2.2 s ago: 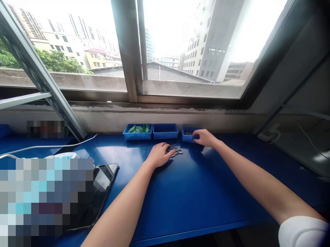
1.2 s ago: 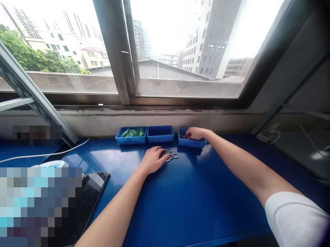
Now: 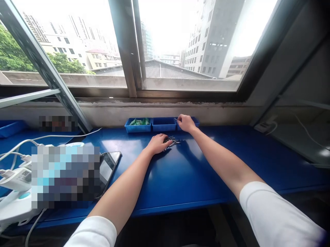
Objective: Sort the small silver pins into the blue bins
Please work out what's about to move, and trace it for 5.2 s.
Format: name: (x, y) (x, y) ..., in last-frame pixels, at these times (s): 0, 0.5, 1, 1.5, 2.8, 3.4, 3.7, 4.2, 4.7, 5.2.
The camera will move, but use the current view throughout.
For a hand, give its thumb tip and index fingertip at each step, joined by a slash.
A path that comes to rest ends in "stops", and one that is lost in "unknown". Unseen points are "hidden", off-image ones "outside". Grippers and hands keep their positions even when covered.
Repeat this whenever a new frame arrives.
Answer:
left hand: (172, 141)/(169, 138) (172, 142)/(168, 135) (174, 145)/(171, 139) (169, 135)/(168, 133) (166, 136)/(165, 134) (175, 148)/(171, 138) (174, 146)/(170, 141) (173, 143)/(170, 137) (170, 138)/(171, 134) (169, 136)/(170, 136)
right hand: (179, 121)/(178, 121) (173, 132)/(171, 131) (172, 137)/(172, 137) (171, 133)/(170, 134) (170, 132)/(174, 123) (172, 141)/(171, 140) (171, 140)/(170, 140) (171, 135)/(170, 136) (170, 132)/(169, 130) (167, 132)/(168, 131)

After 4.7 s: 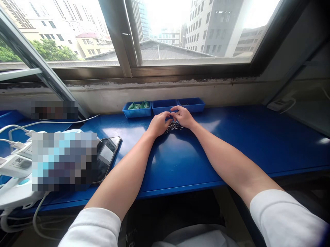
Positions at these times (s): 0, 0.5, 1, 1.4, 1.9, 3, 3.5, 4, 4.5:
small silver pin: (171, 114) (170, 115) (169, 114) (174, 103) hidden hidden hidden hidden hidden
small silver pin: hidden hidden hidden hidden hidden (171, 118) (170, 114) (175, 103) hidden
left hand: (171, 120)/(173, 116) (170, 118)/(172, 118) (167, 115)/(167, 117) (166, 116)/(163, 115) (168, 119)/(165, 118) (174, 125)/(171, 120) (167, 117)/(168, 119) (166, 116)/(166, 114) (166, 119)/(166, 117)
right hand: (171, 114)/(171, 112) (169, 114)/(170, 112) (170, 113)/(170, 114) (173, 113)/(173, 105) (171, 114)/(173, 106) (172, 116)/(173, 119) (170, 111)/(171, 116) (179, 108)/(177, 104) (183, 113)/(186, 103)

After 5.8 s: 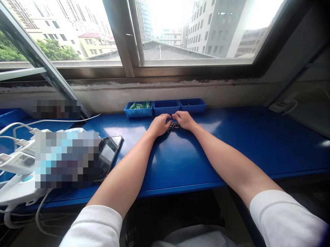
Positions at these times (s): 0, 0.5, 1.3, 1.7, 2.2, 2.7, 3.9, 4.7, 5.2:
small silver pin: (172, 117) (171, 116) (175, 104) (178, 102) hidden hidden hidden hidden hidden
small silver pin: hidden hidden hidden hidden hidden hidden (167, 122) (168, 117) (177, 103)
left hand: (172, 121)/(172, 119) (170, 117)/(171, 119) (169, 118)/(167, 116) (170, 120)/(168, 118) (170, 121)/(168, 119) (159, 115)/(162, 117) (161, 121)/(166, 121) (164, 117)/(166, 119) (160, 113)/(160, 111)
right hand: (173, 115)/(173, 120) (171, 113)/(173, 119) (176, 112)/(175, 106) (175, 115)/(178, 103) (174, 114)/(177, 104) (175, 113)/(177, 102) (171, 123)/(171, 123) (171, 119)/(170, 118) (181, 110)/(179, 107)

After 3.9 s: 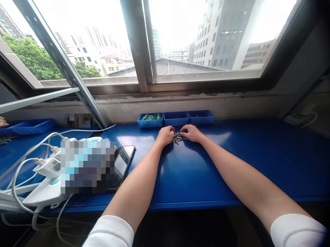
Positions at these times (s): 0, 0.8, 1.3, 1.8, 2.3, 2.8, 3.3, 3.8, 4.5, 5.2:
small silver pin: (177, 133) (178, 128) (187, 115) (201, 108) hidden hidden hidden hidden hidden hidden
left hand: (171, 131)/(175, 132) (174, 128)/(176, 129) (170, 124)/(170, 122) (184, 142)/(178, 129) (183, 139)/(179, 131) (183, 141)/(179, 132) (178, 131)/(178, 128) (175, 129)/(177, 130) (175, 128)/(176, 130) (175, 127)/(175, 125)
right hand: (181, 134)/(180, 134) (181, 130)/(180, 129) (191, 122)/(189, 119) (198, 121)/(200, 111) (187, 128)/(185, 128) (183, 131)/(184, 134) (184, 129)/(185, 131) (183, 130)/(181, 128) (183, 130)/(181, 129) (187, 125)/(184, 123)

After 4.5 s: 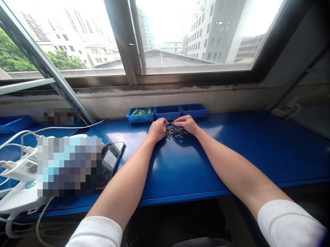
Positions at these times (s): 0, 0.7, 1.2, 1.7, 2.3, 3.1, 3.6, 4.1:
small silver pin: (170, 123) (172, 118) (194, 104) hidden hidden hidden hidden hidden
left hand: (166, 122)/(168, 124) (166, 121)/(167, 120) (167, 123)/(167, 122) (176, 134)/(172, 126) (176, 135)/(173, 127) (162, 125)/(165, 126) (162, 125)/(165, 125) (170, 124)/(171, 122)
right hand: (175, 124)/(173, 123) (179, 119)/(176, 117) (188, 117)/(192, 106) (187, 119)/(190, 109) (179, 125)/(179, 126) (173, 125)/(174, 126) (173, 128)/(173, 128) (173, 118)/(175, 127)

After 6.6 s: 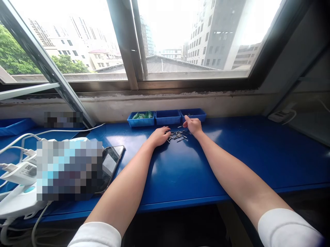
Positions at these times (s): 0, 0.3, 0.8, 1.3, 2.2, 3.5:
small silver pin: (180, 126) (186, 115) hidden hidden hidden hidden
left hand: (170, 132)/(172, 130) (169, 132)/(171, 131) (162, 131)/(166, 129) (160, 130)/(162, 130) (164, 127)/(165, 129) (165, 127)/(167, 129)
right hand: (185, 116)/(183, 125) (190, 115)/(187, 117) (186, 122)/(189, 113) (173, 131)/(172, 131) (172, 130)/(173, 134) (173, 127)/(172, 126)

